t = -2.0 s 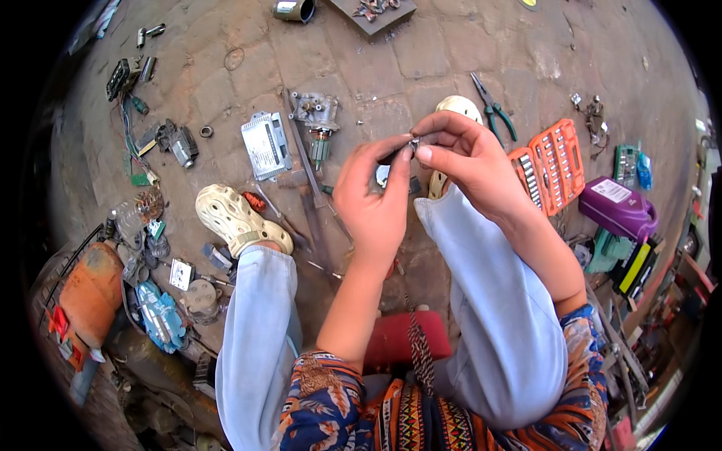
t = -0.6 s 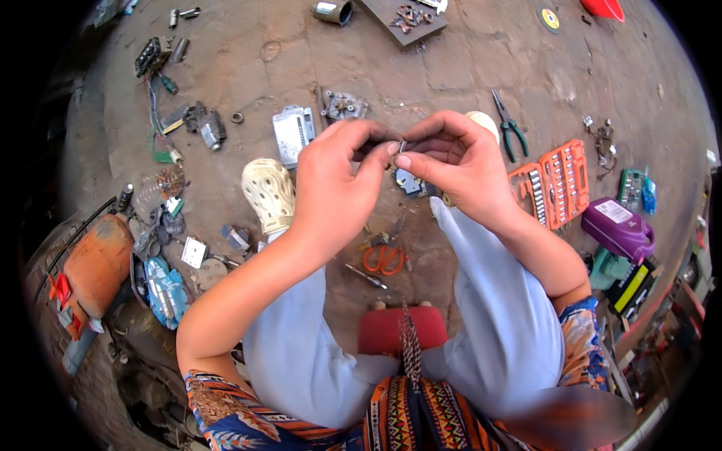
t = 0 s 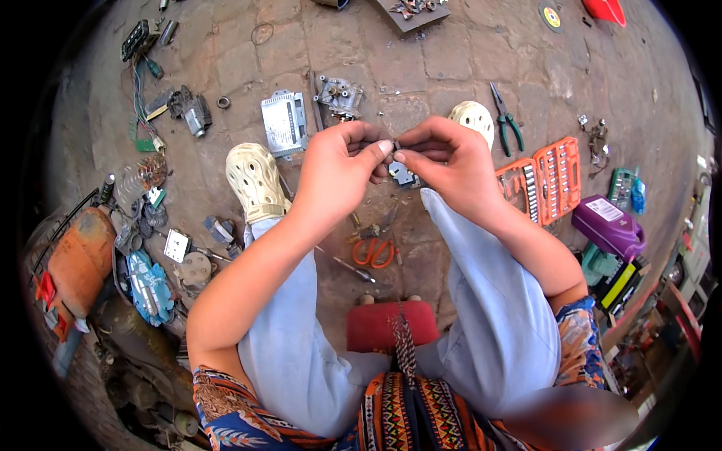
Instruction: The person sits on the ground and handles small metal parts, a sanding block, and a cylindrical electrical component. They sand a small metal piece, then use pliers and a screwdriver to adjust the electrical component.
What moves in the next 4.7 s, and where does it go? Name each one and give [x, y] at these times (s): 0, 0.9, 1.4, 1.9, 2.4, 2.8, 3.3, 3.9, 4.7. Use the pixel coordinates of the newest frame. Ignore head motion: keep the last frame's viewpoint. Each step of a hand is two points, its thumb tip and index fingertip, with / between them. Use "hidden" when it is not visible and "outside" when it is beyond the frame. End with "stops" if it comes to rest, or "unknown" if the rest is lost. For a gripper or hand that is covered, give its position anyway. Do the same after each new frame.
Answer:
small metal piece (carbon brush): [396, 147] [459, 57] [445, 38] [435, 32] [426, 28] [420, 24] stops
left hand: [387, 143]/[389, 147] [283, 120]/[286, 111] [257, 139]/[257, 130] [253, 139]/[259, 134] [232, 138]/[248, 134] [226, 145]/[242, 142] stops
right hand: [403, 154]/[404, 144] [454, 57]/[453, 57] [446, 40]/[446, 37] outside outside [423, 27]/[425, 24] stops

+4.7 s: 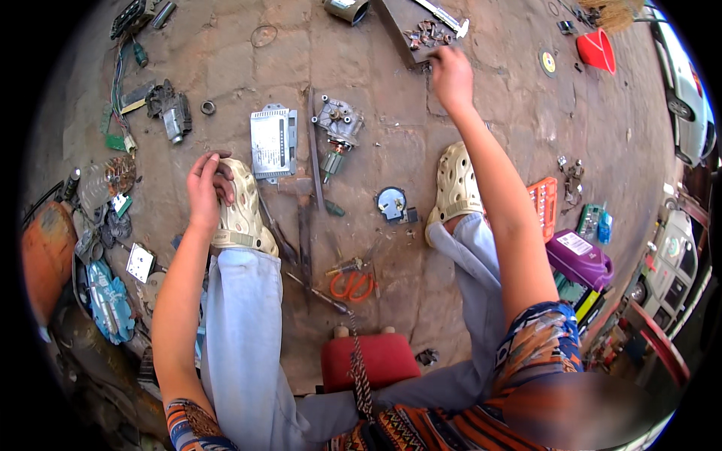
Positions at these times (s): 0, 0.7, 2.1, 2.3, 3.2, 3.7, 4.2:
small metal piece (carbon brush): [433, 58] [443, 70] [484, 275] [482, 271] [467, 268] [484, 207] [563, 191]
left hand: [215, 156]/[229, 156] [223, 153]/[234, 152] [470, 269]/[465, 258] [469, 263]/[464, 262] [455, 268]/[449, 253] [366, 184]/[370, 170] [342, 194]/[342, 184]
right hand: [433, 61]/[434, 59] [451, 71]/[446, 72] [492, 281]/[484, 261] [492, 276]/[476, 261] [475, 272]/[474, 254] [491, 215]/[484, 206] [566, 205]/[557, 187]

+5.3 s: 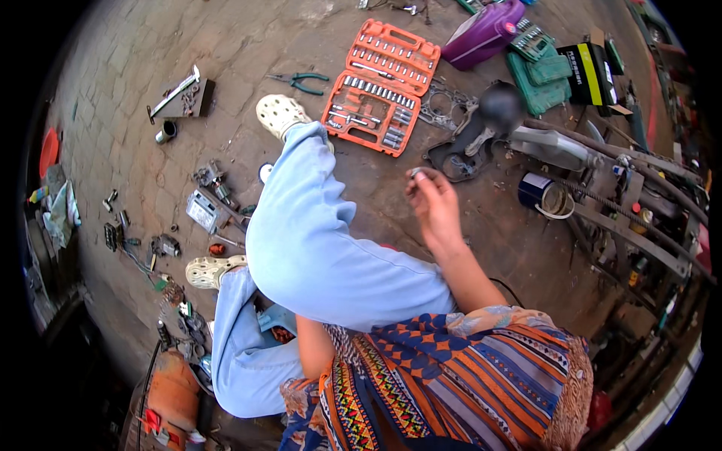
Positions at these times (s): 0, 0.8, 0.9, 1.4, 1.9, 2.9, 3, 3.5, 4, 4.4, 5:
small metal piece (carbon brush): [415, 171] outside outside [178, 157] [68, 257] [125, 199] [127, 177] hidden hidden hidden hidden
left hand: [281, 218]/[281, 217] [275, 261]/[273, 252] [273, 262]/[271, 254] [267, 265]/[264, 258] [244, 266]/[232, 263] [257, 271]/[241, 269] [257, 266]/[242, 263] [301, 278]/[285, 260] [133, 283]/[133, 281] [162, 247]/[164, 247] [160, 236]/[160, 239]
right hand: [422, 174]/[419, 169] [582, 18]/outside [537, 22]/outside [197, 167]/[171, 161] [73, 271]/[68, 245] [128, 201]/[122, 194] [131, 178]/[126, 170] unknown

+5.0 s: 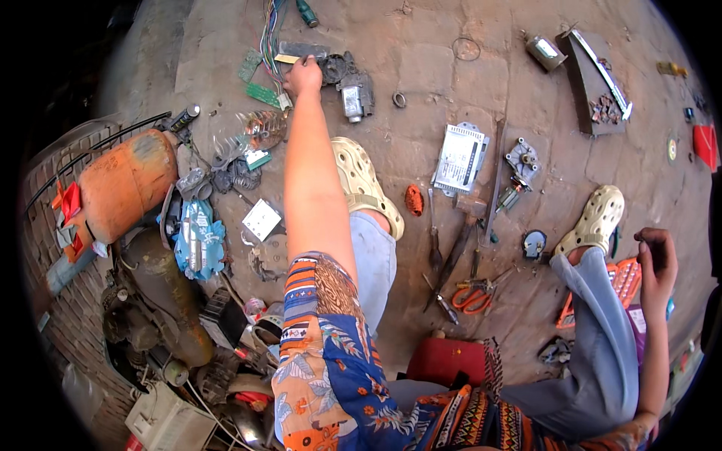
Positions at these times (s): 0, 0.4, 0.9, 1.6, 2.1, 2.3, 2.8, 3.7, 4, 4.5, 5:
small metal piece (carbon brush): hidden hidden [622, 254] outside outside outside outside outside stops
folded gray and yellow sandpaper block: [301, 53] [320, 39] [395, 51] outside outside outside outside outside outside outside outside
left hand: [310, 57]/[303, 58] [338, 38]/[327, 38] [388, 54]/[374, 54] outside outside outside outside outside outside outside outside
right hand: [643, 244]/[643, 239] [639, 253]/[640, 246] [627, 267]/[630, 253] outside outside outside outside outside outside stops

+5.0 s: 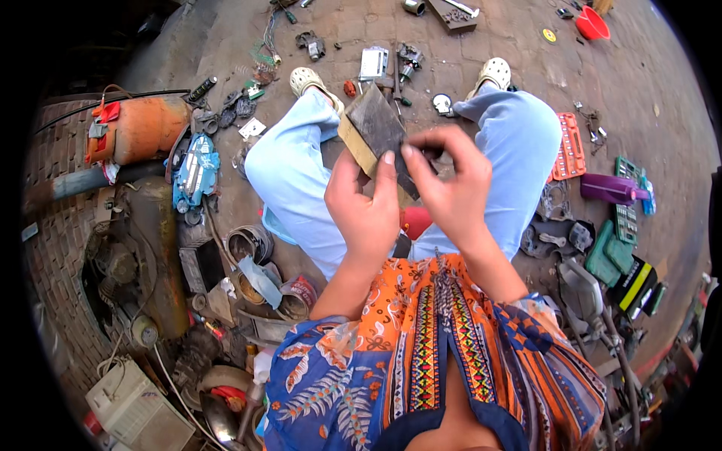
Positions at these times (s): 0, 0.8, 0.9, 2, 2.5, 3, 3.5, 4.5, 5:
small metal piece (carbon brush): [404, 143] [393, 156] [396, 140] [443, 127] [461, 177] [437, 177] [419, 197] [392, 179] [379, 152]
folded gray and yellow sandpaper block: [376, 135] [377, 137] [376, 140] [341, 142] [317, 159] [356, 148] [363, 149] stops
left hand: [388, 156]/[378, 144] [383, 158]/[373, 145] [386, 156]/[376, 142] [353, 152]/[336, 137] [329, 186]/[300, 153] [369, 177]/[309, 132] [392, 188]/[312, 123] [370, 157]/[345, 139] [360, 153]/[346, 150]
right hand: [413, 150]/[418, 142] [406, 154]/[410, 145] [406, 148]/[410, 141] [449, 131]/[436, 118] [486, 181]/[454, 172] [458, 171]/[428, 171] [440, 192]/[410, 192] [402, 189]/[406, 174] [391, 161]/[396, 147]

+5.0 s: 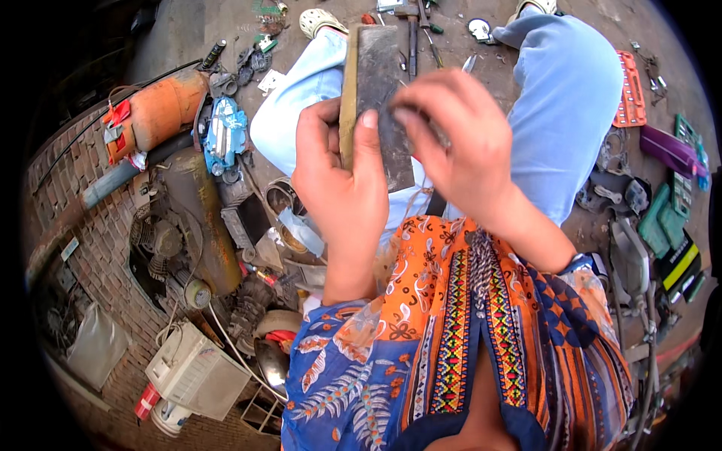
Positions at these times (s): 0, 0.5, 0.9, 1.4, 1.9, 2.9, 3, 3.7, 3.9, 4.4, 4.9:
small metal piece (carbon brush): [393, 108] [367, 95] [370, 144] [380, 118] [383, 89] [363, 103] [351, 123] [359, 119] [358, 146] [423, 109] [469, 135]
folded gray and yellow sandpaper block: [376, 104] [357, 98] [351, 100] [363, 92] [374, 86] [354, 87] [335, 97] [338, 93] [341, 99] [360, 96] [348, 115]
left hand: [367, 113]/[350, 110] [347, 108]/[335, 107] [344, 110]/[335, 111] [353, 97]/[343, 96] [362, 90]/[352, 92] [345, 97]/[333, 97] [331, 105]/[322, 105] [329, 103]/[318, 102] [333, 107]/[324, 108] [355, 102]/[315, 79] [346, 129]/[270, 84]
right hand: [411, 116]/[413, 101] [383, 116]/[388, 104] [383, 150]/[386, 139] [394, 126]/[394, 114] [398, 99]/[397, 88] [381, 113]/[383, 103] [370, 128]/[368, 115] [373, 125]/[375, 113] [373, 149]/[373, 139] [435, 108]/[411, 98] [493, 129]/[460, 127]

